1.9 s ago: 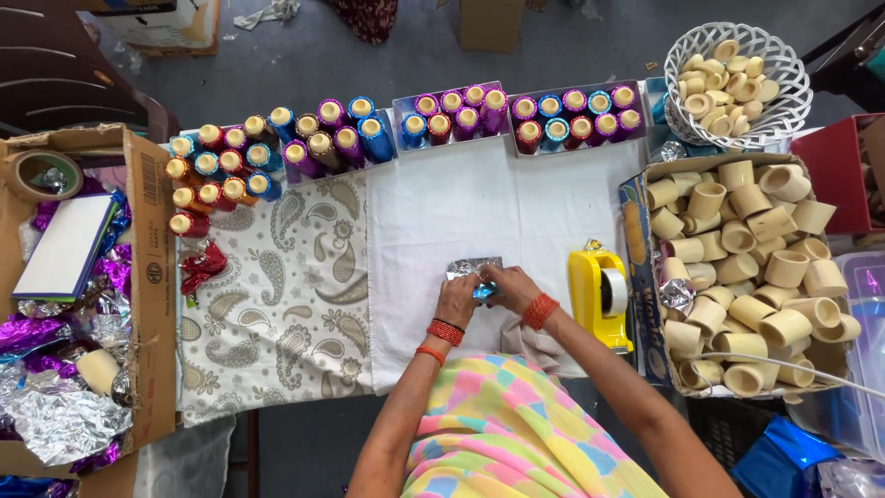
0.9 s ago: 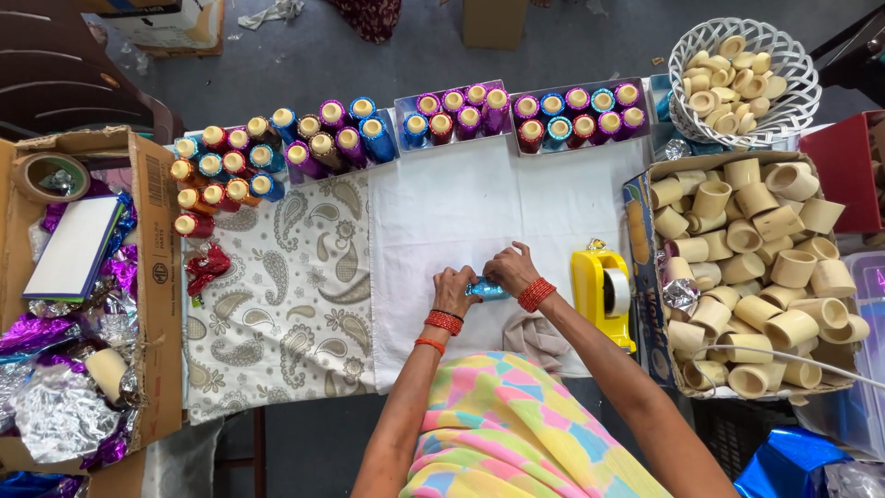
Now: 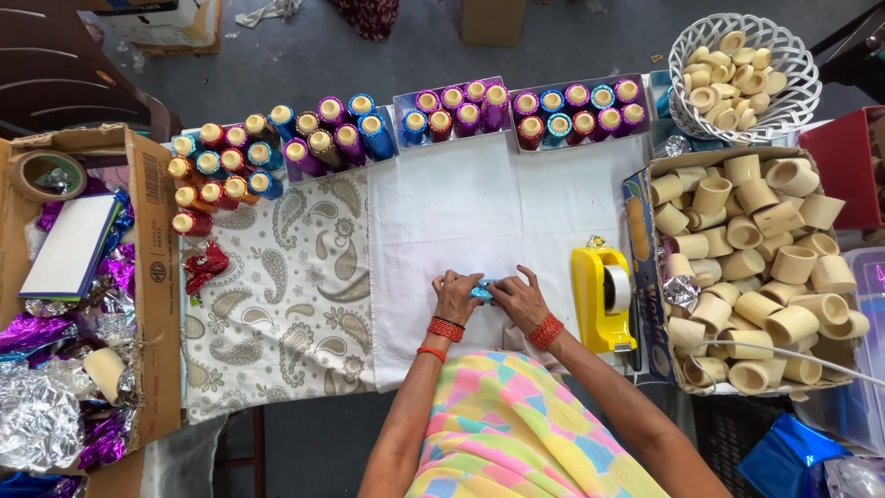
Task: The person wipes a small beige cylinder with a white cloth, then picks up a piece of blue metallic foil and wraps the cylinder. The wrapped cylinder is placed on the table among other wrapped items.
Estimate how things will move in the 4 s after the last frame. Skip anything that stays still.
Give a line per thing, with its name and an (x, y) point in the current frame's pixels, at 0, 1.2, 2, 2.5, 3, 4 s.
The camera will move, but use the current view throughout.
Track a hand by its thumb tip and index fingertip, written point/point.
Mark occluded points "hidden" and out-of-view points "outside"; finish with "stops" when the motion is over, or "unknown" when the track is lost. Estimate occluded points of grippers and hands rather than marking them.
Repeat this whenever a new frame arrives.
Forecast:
blue and silver metallic foil sheet: (481, 292) (485, 295) (474, 294) (460, 279) (483, 279) (499, 282)
left hand: (481, 301)/(482, 276) (484, 296)/(483, 280) (480, 297)/(475, 276) (464, 284)/(467, 262) (475, 281)/(477, 258) (522, 303)/(504, 261)
right hand: (495, 301)/(487, 285) (504, 302)/(485, 292) (498, 301)/(481, 288) (486, 296)/(492, 268) (485, 331)/(492, 278) (517, 320)/(523, 288)

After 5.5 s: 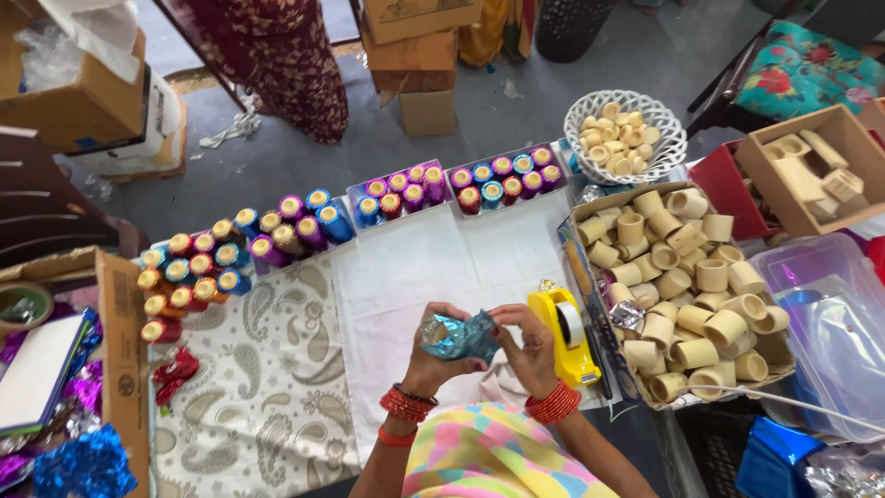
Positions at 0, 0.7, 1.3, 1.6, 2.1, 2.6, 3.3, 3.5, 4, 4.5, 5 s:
blue and silver metallic foil sheet: (460, 338) (450, 345) (450, 350) (451, 347) (451, 348) (449, 363) (452, 324) (455, 335) stops
small beige wooden cylinder: hidden hidden hidden hidden hidden (444, 365) (446, 319) (450, 331) hidden hidden hidden
left hand: (485, 364)/(459, 316) (464, 373)/(461, 332) (463, 372)/(457, 338) (466, 365)/(453, 331) (466, 366)/(448, 320) (458, 383)/(459, 329) (465, 351)/(458, 314) (464, 360)/(459, 318) (468, 347)/(457, 321) (455, 333)/(438, 321) (456, 344)/(442, 324)
right hand: (491, 332)/(491, 324) (470, 337)/(467, 332) (464, 336)/(464, 335) (467, 331)/(465, 332) (467, 332)/(464, 331) (469, 372)/(455, 326) (461, 348)/(470, 305) (464, 360)/(475, 312) (464, 345)/(474, 300) (478, 321)/(483, 304) (462, 343)/(464, 315)

